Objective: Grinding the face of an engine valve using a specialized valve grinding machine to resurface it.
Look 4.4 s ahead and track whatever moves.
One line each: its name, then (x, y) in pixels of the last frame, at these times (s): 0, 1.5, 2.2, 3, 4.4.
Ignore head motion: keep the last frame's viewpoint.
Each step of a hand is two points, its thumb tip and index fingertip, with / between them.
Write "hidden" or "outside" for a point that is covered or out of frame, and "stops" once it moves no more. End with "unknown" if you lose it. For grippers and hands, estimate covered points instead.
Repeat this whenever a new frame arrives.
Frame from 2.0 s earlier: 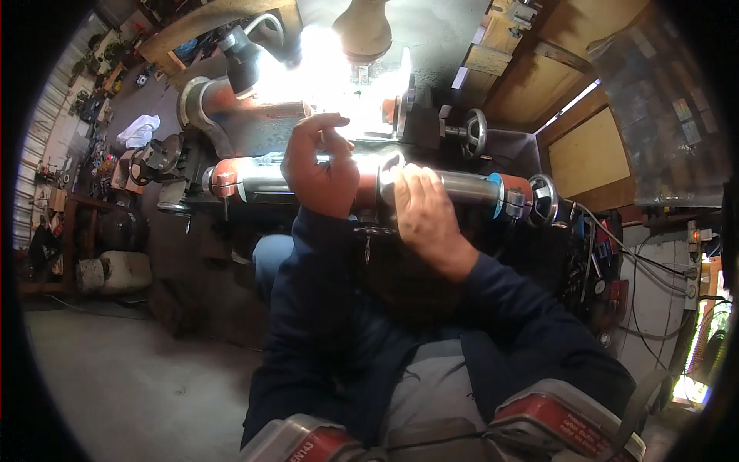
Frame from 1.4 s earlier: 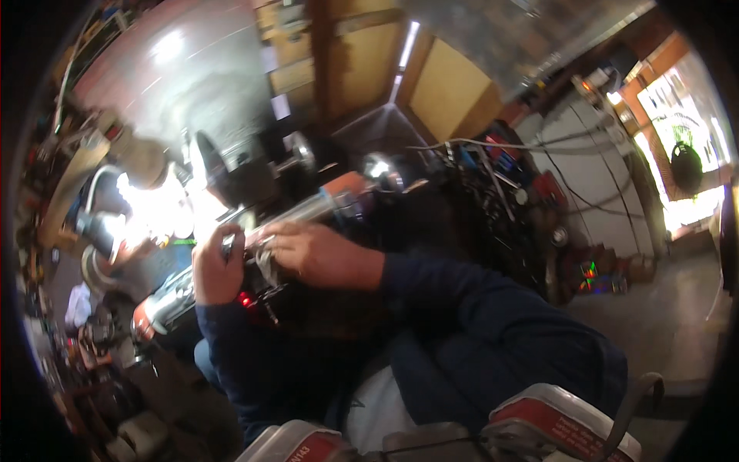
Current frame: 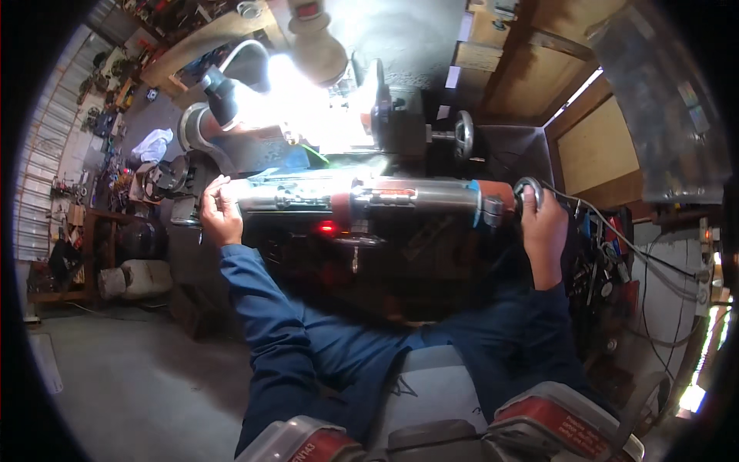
chrome spindle handwheel: (528, 196) (539, 169) (539, 169) (539, 169) (533, 167)
dark spoked feed handwheel: (463, 136) (463, 136) (478, 141) (480, 139) (468, 131)
left hand: (224, 188)/(223, 180) (232, 150)/(227, 158) (231, 147)/(231, 152) (236, 142)/(234, 142) (390, 263)/(392, 259)
right hand: (526, 187)/(534, 198) (489, 162)/(487, 158) (487, 133)/(482, 136) (489, 124)/(484, 124) (528, 176)/(549, 161)

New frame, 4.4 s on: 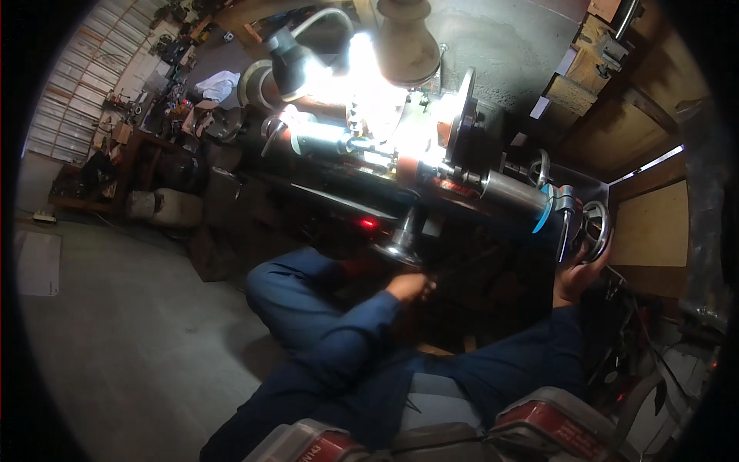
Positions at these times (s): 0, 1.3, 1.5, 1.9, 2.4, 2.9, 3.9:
left hand: (420, 275)/(424, 271) (386, 283)/(391, 284) (367, 268)/(372, 270) (398, 275)/(417, 274) (407, 284)/(419, 278) (387, 265)/(380, 244) (392, 256)/(387, 241)
right hand: (585, 239)/(610, 231) (601, 260)/(623, 247) (603, 260)/(621, 247) (601, 255)/(621, 243) (599, 258)/(619, 246) (599, 258)/(615, 243) (596, 245)/(612, 225)

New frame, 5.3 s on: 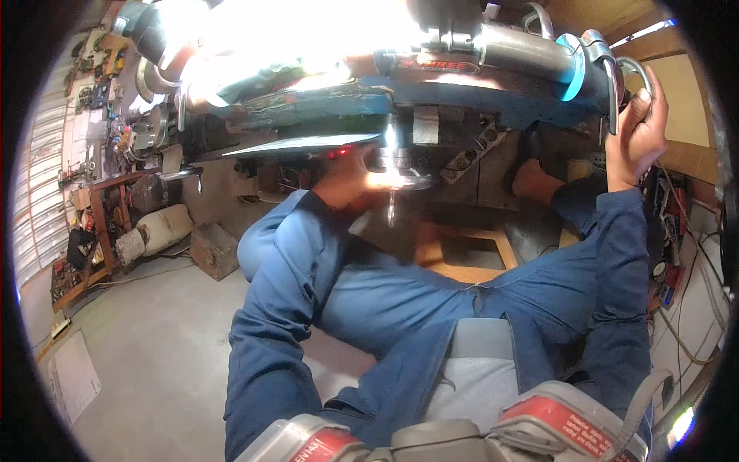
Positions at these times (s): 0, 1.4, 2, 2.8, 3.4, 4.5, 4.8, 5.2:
chrome spindle handwheel: (634, 90) (626, 87) (615, 73) (621, 77) (614, 82) (616, 61) (625, 68) (617, 69)
left hand: (398, 185)/(394, 157) (413, 181)/(383, 141) (640, 156)/(649, 115) (640, 115)/(632, 64) (638, 93)/(626, 81) (628, 31)/(616, 16) (659, 131)/(655, 90) (640, 104)/(630, 62)
right hand: (645, 89)/(646, 68) (636, 72)/(632, 50) (600, 47)/(593, 50) (630, 67)/(613, 50) (600, 115)/(618, 101) (608, 63)/(619, 51) (605, 46)/(602, 41) (587, 51)/(592, 61)

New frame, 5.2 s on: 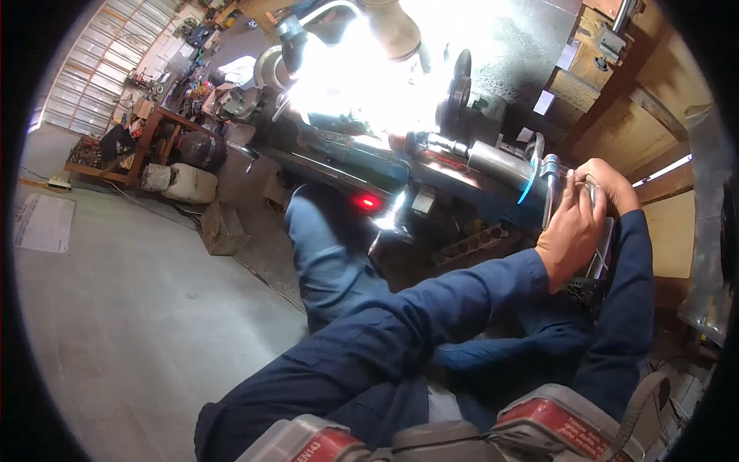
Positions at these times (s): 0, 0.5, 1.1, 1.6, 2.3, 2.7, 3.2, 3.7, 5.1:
chrome spindle handwheel: (589, 194) (587, 199) (576, 214) (580, 206) (583, 186) (566, 199) (579, 185) (579, 198) (588, 208)
left hand: (594, 220)/(593, 184) (593, 208)/(588, 200) (590, 197)/(587, 195) (591, 178)/(585, 172) (620, 142)/(615, 136) (567, 250)/(580, 216) (588, 208)/(583, 176) (593, 209)/(589, 200) (550, 261)/(567, 185)
right hand: (575, 180)/(577, 188) (577, 188)/(574, 191) (563, 232)/(579, 228) (574, 211)/(594, 208) (584, 183)/(591, 176) (575, 171)/(574, 174) (578, 159)/(572, 164) (551, 228)/(591, 215) (590, 211)/(604, 198)

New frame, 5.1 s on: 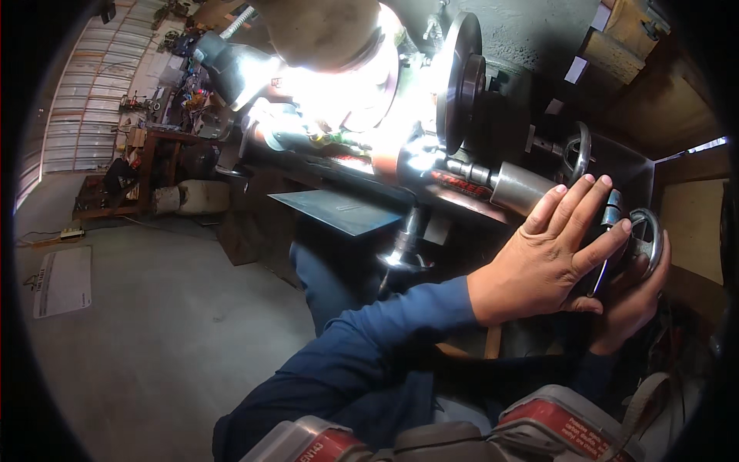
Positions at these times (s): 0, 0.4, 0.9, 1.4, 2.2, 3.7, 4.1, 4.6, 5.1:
chrome spindle handwheel: (643, 243) (645, 242) (645, 239) (646, 250) (647, 262) (647, 245) (644, 246) (645, 240) (646, 235)
right hand: (646, 250)/(663, 229) (652, 238)/(660, 215) (654, 219)/(654, 204) (644, 211)/(640, 206) (633, 225)/(635, 231) (631, 265)/(663, 256) (634, 261)/(664, 250) (656, 248)/(665, 222) (660, 221)/(657, 204)

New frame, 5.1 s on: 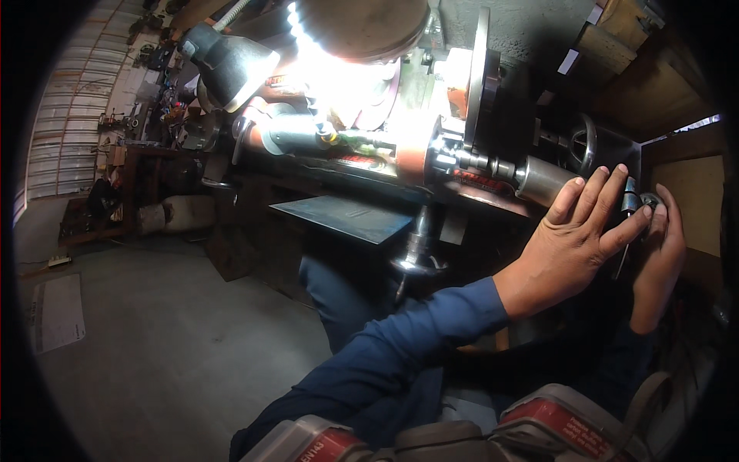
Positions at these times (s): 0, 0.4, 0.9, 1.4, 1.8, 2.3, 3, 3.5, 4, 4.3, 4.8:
chrome spindle handwheel: (650, 218) (653, 227) (650, 219) (651, 225) (649, 230) (649, 223) (648, 224) (644, 217) (646, 232) stops
right hand: (663, 204)/(658, 188) (640, 177)/(632, 188) (662, 213)/(654, 192) (648, 231)/(662, 216) (625, 231)/(643, 237) (660, 227)/(660, 198) (638, 231)/(664, 215) (662, 191)/(654, 177) (646, 238)/(666, 215) (631, 225)/(653, 204) (617, 233)/(638, 212)

